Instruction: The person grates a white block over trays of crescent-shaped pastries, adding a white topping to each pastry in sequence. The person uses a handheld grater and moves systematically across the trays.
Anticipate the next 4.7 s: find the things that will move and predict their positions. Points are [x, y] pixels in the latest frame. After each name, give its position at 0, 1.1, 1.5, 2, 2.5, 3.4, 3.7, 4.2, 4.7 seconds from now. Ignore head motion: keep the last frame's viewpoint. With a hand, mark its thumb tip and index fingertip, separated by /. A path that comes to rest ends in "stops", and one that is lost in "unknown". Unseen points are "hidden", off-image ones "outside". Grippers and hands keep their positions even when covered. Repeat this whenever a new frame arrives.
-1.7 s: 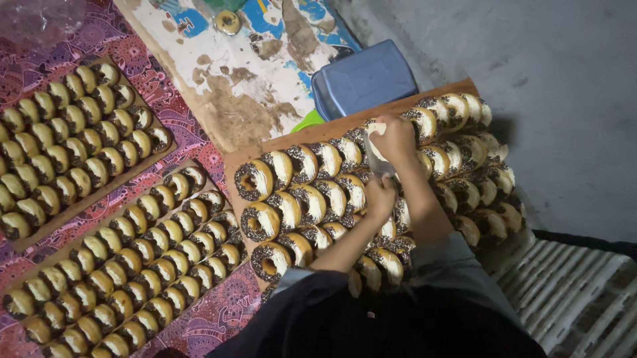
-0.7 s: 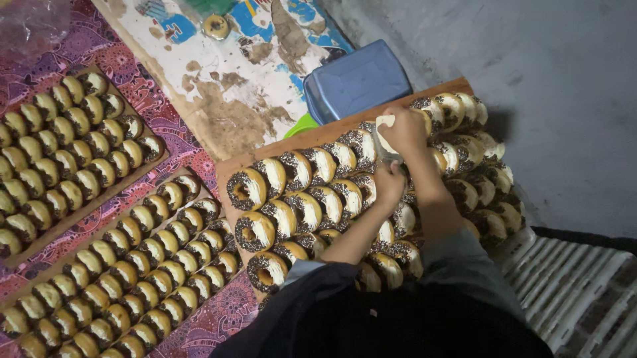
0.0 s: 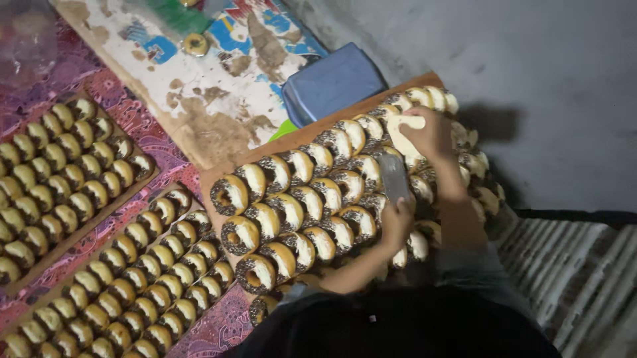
white cheese block: [402, 136] [413, 158] [405, 158] [445, 217] [425, 207] [480, 279] [480, 271] [486, 266] [520, 271]
handheld metal grater: [395, 177] [401, 166] [410, 198] [418, 221] [424, 235] [446, 264] [455, 266] [463, 303] [470, 252]
left hand: [402, 199]/[406, 211] [416, 184]/[421, 195] [420, 220]/[427, 235] [424, 243]/[431, 257] [433, 256]/[434, 273] [453, 287]/[451, 298] [468, 287]/[462, 296] [465, 333]/[459, 337] [474, 276]/[471, 287]
right hand: [401, 126]/[406, 114] [412, 149]/[414, 139] [404, 149]/[408, 140] [443, 213]/[446, 201] [425, 198]/[428, 191] [480, 274]/[483, 262] [480, 265]/[484, 255] [483, 259]/[486, 246] [518, 263]/[524, 253]

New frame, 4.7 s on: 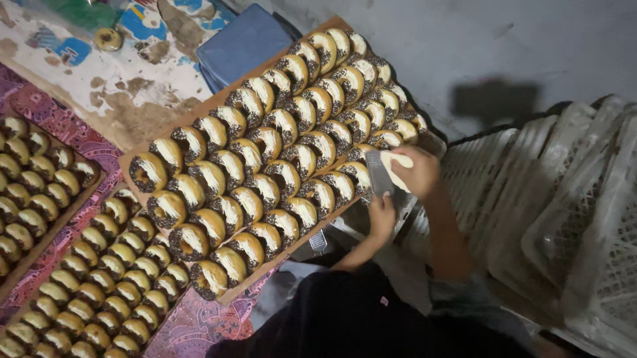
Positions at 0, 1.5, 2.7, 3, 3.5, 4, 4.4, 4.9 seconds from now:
white cheese block: [395, 168] [340, 135] [395, 195] [386, 195] [380, 191] [358, 215] [352, 225] [356, 237]
handheld metal grater: [379, 174] [341, 146] [179, 329] [196, 318] [182, 316] [118, 280] [99, 242] [83, 283]
wooden tray of chocolate-sprinkled donuts: [276, 158] [276, 158] [276, 158] [276, 158] [278, 158] [266, 155] [267, 150] [242, 140]
left hand: [387, 195]/[388, 207] [357, 159]/[365, 168] [193, 311]/[201, 314] [203, 307]/[209, 310] [202, 301]/[205, 301] [145, 271]/[146, 272] [127, 235]/[129, 235] [105, 269]/[119, 266]
right hand: [392, 161]/[395, 150] [335, 128]/[336, 119] [401, 177]/[390, 175] [387, 174]/[376, 177] [388, 168]/[380, 169] [361, 197]/[350, 197] [362, 206]/[352, 208] [362, 229]/[353, 227]

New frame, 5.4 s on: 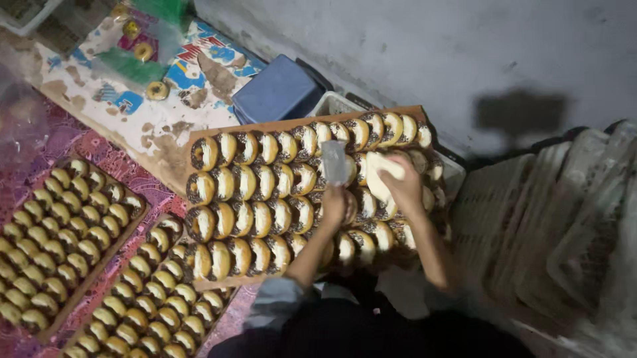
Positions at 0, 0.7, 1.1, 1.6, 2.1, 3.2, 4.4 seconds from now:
white cheese block: [381, 176] [351, 142] [354, 139] [374, 141] [376, 138] [389, 126] [419, 124]
handheld metal grater: [334, 163] [349, 152] [358, 177] [369, 153] [382, 175] [390, 165] [418, 171]
left hand: [337, 182]/[348, 193] [356, 167]/[363, 175] [362, 196]/[367, 209] [377, 169]/[381, 181] [385, 198]/[389, 211] [392, 186]/[396, 193] [422, 197]/[421, 202]
right hand: [380, 174]/[386, 160] [348, 135]/[352, 128] [350, 131]/[353, 124] [372, 135]/[374, 128] [372, 130]/[375, 123] [386, 116]/[389, 111] [416, 113]/[420, 109]

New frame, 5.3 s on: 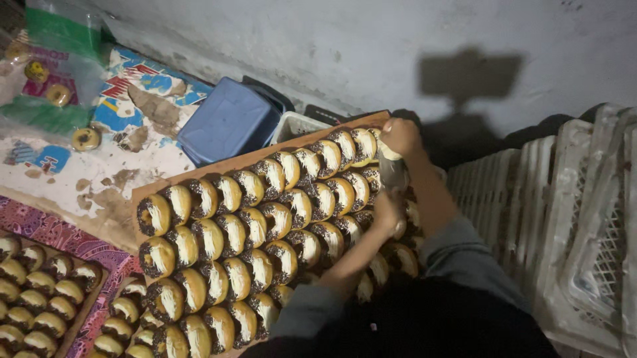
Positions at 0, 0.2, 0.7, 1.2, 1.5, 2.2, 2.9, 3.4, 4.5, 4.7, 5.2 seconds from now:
white cheese block: [388, 146] [402, 136] [418, 133] [410, 135] [411, 134] [399, 227] [347, 210] [367, 202] [394, 198] [406, 205] [393, 192]
handheld metal grater: [392, 169] [403, 177] [402, 138] [411, 148] [415, 186] [363, 236] [348, 218] [366, 249] [390, 232] [391, 210] [403, 224]
left hand: [399, 191]/[403, 203] [410, 204]/[412, 203] [421, 158]/[418, 162] [424, 170]/[418, 173] [424, 217]/[427, 222] [367, 262]/[373, 274] [360, 234]/[367, 245] [373, 273]/[379, 285] [399, 257]/[405, 270] [399, 232]/[406, 244] [411, 248]/[419, 260]
right hand: [383, 135]/[385, 130] [400, 125]/[400, 121] [416, 122]/[418, 118] [405, 121]/[409, 117] [411, 120]/[414, 117] [396, 220]/[403, 207] [346, 203]/[348, 193] [364, 196]/[366, 186] [393, 191]/[397, 184] [402, 197]/[406, 188] [388, 180]/[390, 172]

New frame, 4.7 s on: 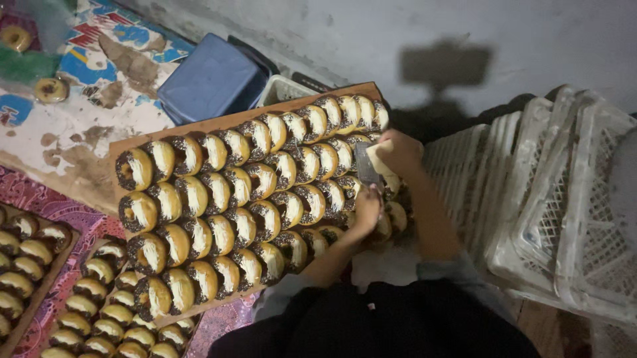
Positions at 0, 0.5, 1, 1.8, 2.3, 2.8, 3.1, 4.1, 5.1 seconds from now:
white cheese block: [381, 157] [370, 148] [406, 139] [386, 136] [426, 138] [405, 138] [402, 140] [392, 188] [352, 189]
handheld metal grater: [367, 165] [377, 179] [382, 160] [393, 173] [409, 150] [405, 150] [404, 158] [355, 229] [354, 211]
left hand: [373, 185]/[379, 196] [383, 200]/[389, 211] [387, 181]/[394, 194] [396, 196]/[400, 205] [417, 167]/[416, 177] [415, 164]/[419, 172] [412, 176]/[410, 178] [353, 252]/[356, 264] [364, 230]/[371, 242]
right hand: [379, 149]/[382, 142] [365, 137]/[368, 129] [403, 132]/[407, 124] [382, 128]/[385, 121] [427, 134]/[435, 121] [408, 129]/[412, 122] [405, 128]/[409, 124] [393, 179]/[400, 171] [352, 178]/[354, 169]

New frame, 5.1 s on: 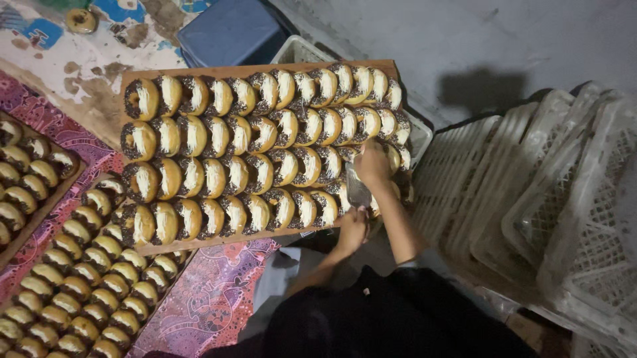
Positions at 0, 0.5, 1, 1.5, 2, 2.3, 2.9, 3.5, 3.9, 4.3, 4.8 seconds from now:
white cheese block: [359, 165] [391, 172] [381, 163] [416, 166] [400, 157] [398, 158] [427, 165] [420, 159] [417, 153] [414, 157] [415, 189]
handheld metal grater: [357, 187] [376, 184] [379, 182] [400, 195] [399, 178] [400, 205] [418, 179] [415, 174] [415, 172] [409, 205] [376, 237]
left hand: [363, 207]/[367, 220] [377, 207]/[383, 221] [382, 200]/[386, 213] [400, 217]/[402, 232] [404, 194]/[408, 208] [403, 224]/[402, 236] [425, 194]/[421, 205] [421, 187]/[419, 195] [422, 190]/[419, 199] [411, 228]/[407, 237] [371, 258]/[366, 269]
right hand: [361, 155]/[365, 146] [393, 160]/[395, 153] [383, 150]/[387, 145] [419, 156]/[423, 150] [401, 145]/[406, 139] [399, 147]/[404, 140] [425, 153]/[435, 149] [416, 151]/[423, 145] [411, 146]/[418, 139] [412, 147]/[419, 142] [419, 181]/[422, 174]

